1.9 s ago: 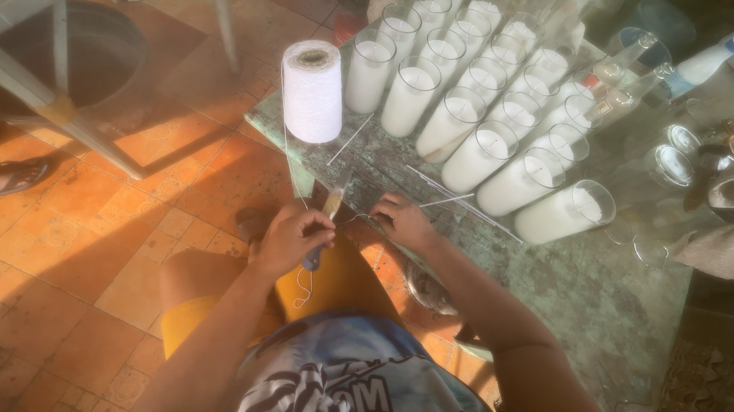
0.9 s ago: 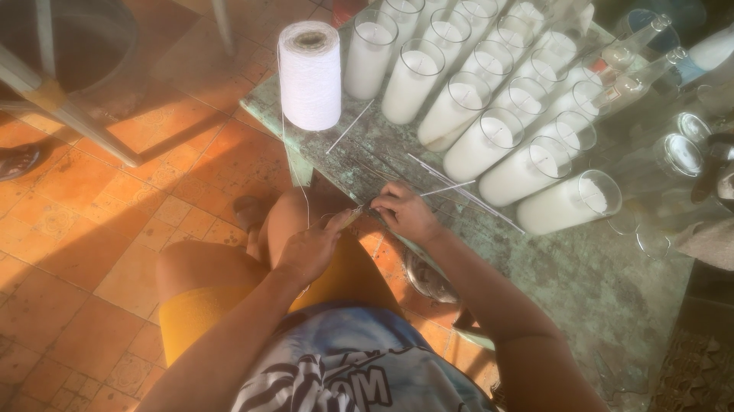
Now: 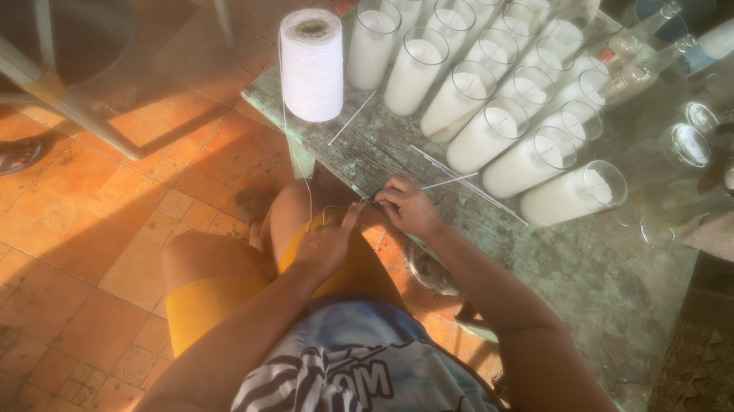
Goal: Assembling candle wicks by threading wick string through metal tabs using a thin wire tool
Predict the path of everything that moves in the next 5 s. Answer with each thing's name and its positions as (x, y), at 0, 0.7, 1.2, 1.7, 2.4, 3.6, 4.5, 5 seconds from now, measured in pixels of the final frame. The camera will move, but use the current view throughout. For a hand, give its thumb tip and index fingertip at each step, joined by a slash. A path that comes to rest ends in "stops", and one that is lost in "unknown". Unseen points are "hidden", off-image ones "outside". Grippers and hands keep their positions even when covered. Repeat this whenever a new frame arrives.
blue-handled knife: (358, 209) (324, 218) (291, 210) (419, 246) hidden (498, 276) stops
white thread-wrapped wick stick: (424, 188) (413, 194) (373, 131) (372, 124) stops
thin metal wire: hidden hidden hidden hidden hidden (345, 191) (340, 184) (381, 223)
loose white wick string: (313, 220) (307, 219) (307, 219) (315, 230) (313, 226) (291, 269) (302, 254) (301, 260)
left hand: (332, 238)/(353, 207) (329, 222)/(325, 202) (294, 218)/(302, 216) (378, 227)/(379, 222) (357, 210)/(363, 214) (309, 220)/(315, 221) (271, 213)/(276, 219) (273, 219)/(273, 219)
right hand: (382, 199)/(376, 201) (379, 221)/(362, 228) (335, 154)/(316, 145) (420, 218)/(413, 209) (445, 196)/(440, 182) (372, 162)/(369, 145) (415, 148)/(420, 135) (311, 217)/(301, 212)

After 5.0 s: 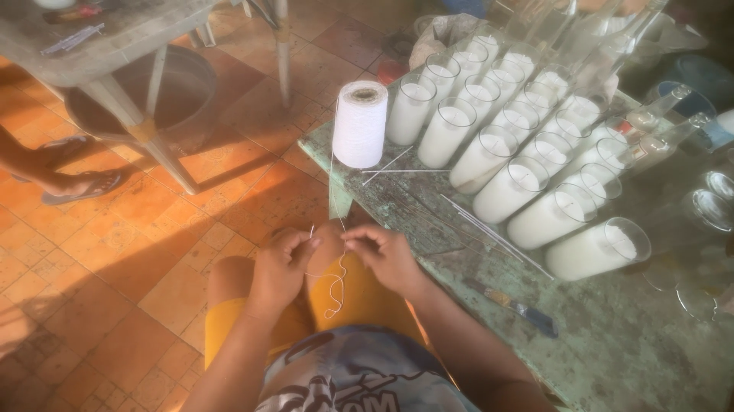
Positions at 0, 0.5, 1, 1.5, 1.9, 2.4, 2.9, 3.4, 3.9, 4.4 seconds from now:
left hand: (316, 242)/(316, 242) (335, 258)/(331, 258) (332, 252)/(331, 250) (306, 240)/(308, 238) (326, 247)/(326, 243) (340, 254)/(341, 251) (340, 254)/(340, 253) (333, 249)/(334, 247) stops
right hand: (348, 242)/(341, 238) (339, 253)/(338, 247) (351, 243)/(346, 237) (350, 254)/(339, 248) (353, 253)/(344, 252) (351, 255)/(348, 257) (348, 249)/(350, 256) (348, 247)/(344, 248) (352, 246)/(343, 244) (356, 246)/(348, 252)

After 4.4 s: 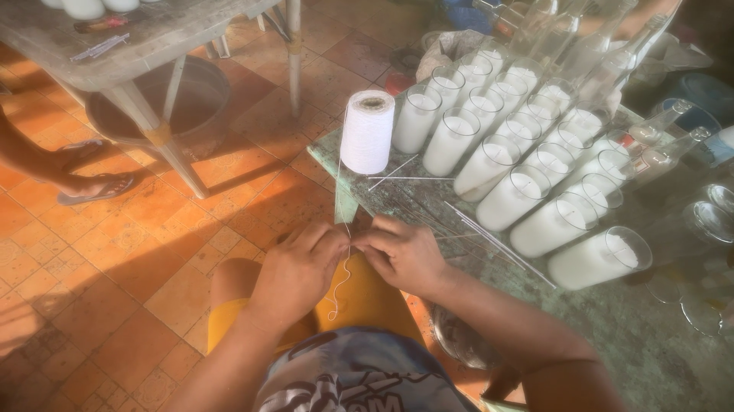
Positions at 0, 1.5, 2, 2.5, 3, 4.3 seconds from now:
thin metal wire: (413, 240) (426, 234) (429, 231) (428, 231) (427, 230) (426, 219)
loose white wick string: (345, 268) (349, 263) (351, 257) (351, 252) (350, 249) (348, 240)
left hand: (339, 242)/(341, 245) (348, 238)/(349, 237) (348, 236)/(348, 233) (346, 229)/(345, 228) (346, 229)/(345, 228) (344, 220)/(345, 217)

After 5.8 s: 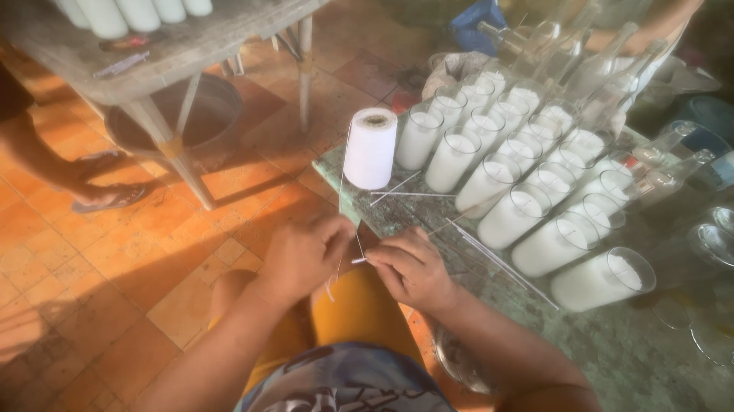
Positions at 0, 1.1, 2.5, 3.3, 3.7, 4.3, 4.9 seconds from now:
loose white wick string: (356, 238) (344, 242) (362, 238) (343, 241) (344, 223) (341, 238) (343, 238)
left hand: (350, 237)/(351, 234) (371, 272)/(365, 274) (356, 230)/(357, 233) (379, 277)/(377, 277) (354, 240)/(356, 238) (374, 263)/(372, 260) (377, 274)/(376, 271)
right hand: (373, 257)/(365, 254) (377, 250)/(372, 247) (375, 253)/(369, 253) (381, 244)/(377, 243) (381, 248)/(374, 244) (384, 247)/(375, 244) (383, 239)/(374, 241)

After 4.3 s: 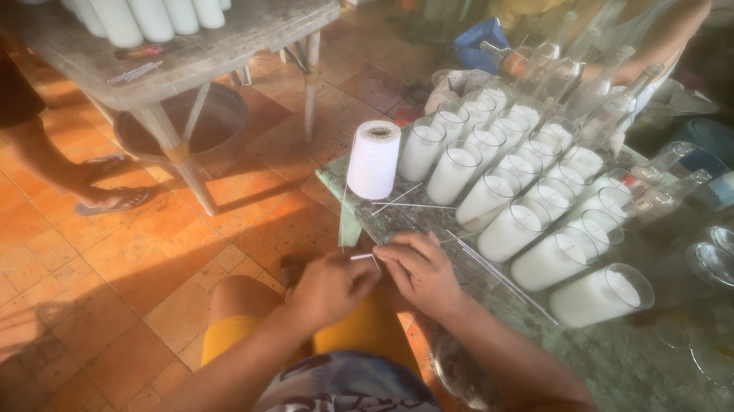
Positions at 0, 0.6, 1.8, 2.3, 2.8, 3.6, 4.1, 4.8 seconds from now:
loose white wick string: (343, 245) (345, 245) (344, 243) (346, 242) (345, 244) (369, 248) (334, 228) (363, 243)
left hand: (375, 271)/(373, 268) (378, 282)/(377, 279) (376, 269)/(374, 276) (383, 273)/(379, 278) (386, 279)/(382, 280) (366, 238)/(369, 239) (371, 255)/(375, 255) (355, 235)/(358, 235)

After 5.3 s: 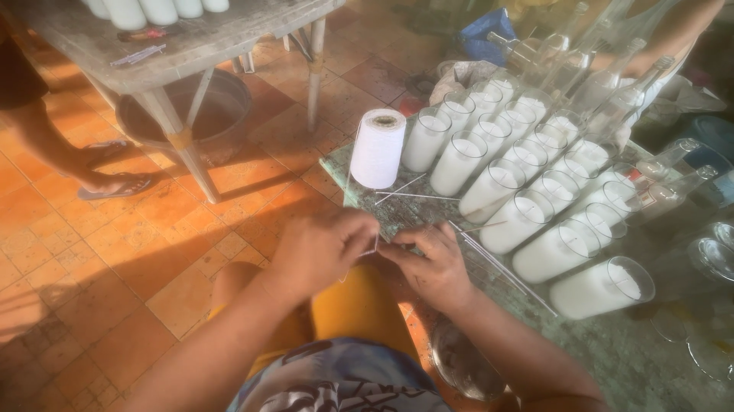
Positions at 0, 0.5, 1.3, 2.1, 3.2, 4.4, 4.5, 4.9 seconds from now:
thin metal wire: (427, 239) (430, 237) (427, 235) (428, 236) (425, 238) (406, 257) (402, 263) (395, 263)
loose white wick string: (375, 240) (341, 219) (353, 216) (343, 228) (342, 237) (355, 240) (355, 242) (350, 244)
left hand: (369, 232)/(371, 234) (382, 248)/(383, 247) (373, 247)/(377, 246) (393, 256)/(389, 261) (396, 271)/(396, 271) (364, 267)/(380, 272) (371, 287)/(382, 288) (383, 303)/(384, 301)
right hand: (392, 244)/(385, 250) (395, 244)/(392, 250) (398, 243)/(389, 244) (392, 245)/(391, 247) (394, 241)/(390, 243) (376, 280)/(377, 279) (375, 283)/(376, 283) (380, 291)/(368, 293)

